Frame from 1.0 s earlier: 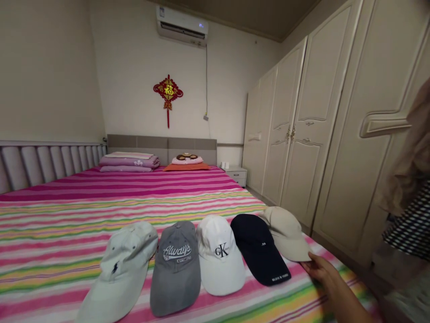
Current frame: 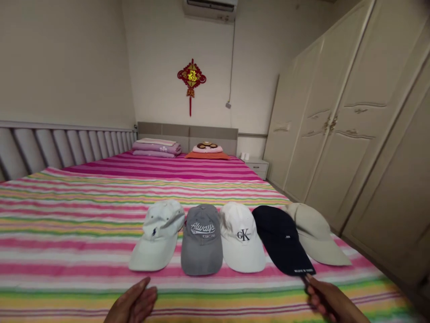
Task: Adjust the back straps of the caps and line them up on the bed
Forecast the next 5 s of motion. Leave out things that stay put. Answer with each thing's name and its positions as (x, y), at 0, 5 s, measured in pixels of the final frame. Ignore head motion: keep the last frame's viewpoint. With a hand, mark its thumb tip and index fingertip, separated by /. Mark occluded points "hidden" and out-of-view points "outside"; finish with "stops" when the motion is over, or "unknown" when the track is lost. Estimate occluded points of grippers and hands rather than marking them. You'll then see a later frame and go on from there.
right hand: (300, 276)/(312, 288) (243, 270)/(273, 247)

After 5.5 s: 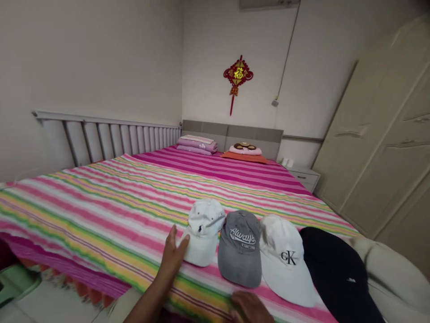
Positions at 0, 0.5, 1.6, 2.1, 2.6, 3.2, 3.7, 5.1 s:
pale polo logo cap: (203, 231) (204, 231) (177, 291) (190, 310) (194, 314) (193, 318) (193, 310) (162, 222)
left hand: (187, 237)/(178, 227) (190, 247)/(189, 235) (167, 258)/(180, 248) (188, 283)/(208, 275) (213, 278)/(212, 282) (210, 278)/(210, 281) (201, 257)/(203, 264) (141, 229)/(139, 226)

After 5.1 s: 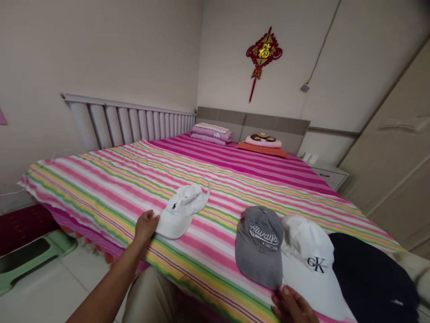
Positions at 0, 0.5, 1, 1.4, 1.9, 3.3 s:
gray Always cap: (260, 245) (256, 246) (249, 315) outside outside outside
left hand: (160, 214)/(158, 210) (211, 237)/(224, 250) (221, 266)/(231, 253) (228, 270)/(236, 266) (237, 278)/(238, 270) (243, 273)/(245, 278)

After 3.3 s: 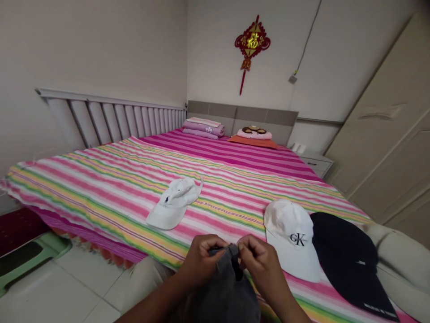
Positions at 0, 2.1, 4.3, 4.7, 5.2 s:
gray Always cap: (223, 289) (221, 261) (174, 203) stops
white CK cap: (292, 238) (292, 238) (235, 260) (246, 277) (246, 286)
left hand: (229, 248)/(232, 253) (191, 267)/(199, 267) (223, 215)/(227, 213) (232, 238)/(244, 240) (244, 246)/(242, 246)
right hand: (241, 241)/(240, 253) (234, 238)/(229, 228) unknown

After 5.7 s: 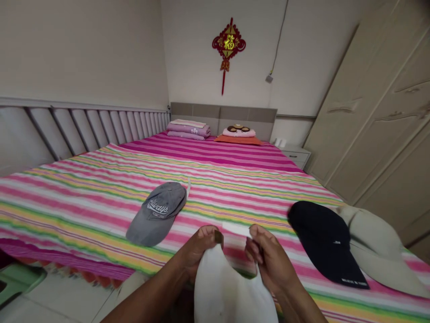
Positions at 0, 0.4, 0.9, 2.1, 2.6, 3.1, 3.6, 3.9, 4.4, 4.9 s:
white CK cap: (232, 287) (223, 277) (233, 264) hidden (156, 210) stops
dark navy cap: (325, 240) (325, 240) (325, 240) (325, 237) (262, 217) (243, 268) (238, 296) (234, 306) (216, 294) (242, 280)
left hand: (218, 239)/(217, 243) (206, 217)/(207, 223) (200, 263)/(207, 257) unknown
right hand: (250, 229)/(253, 241) (252, 250)/(247, 248) (263, 227)/(259, 222) (339, 268)/(351, 276) (280, 259)/(279, 256) unknown

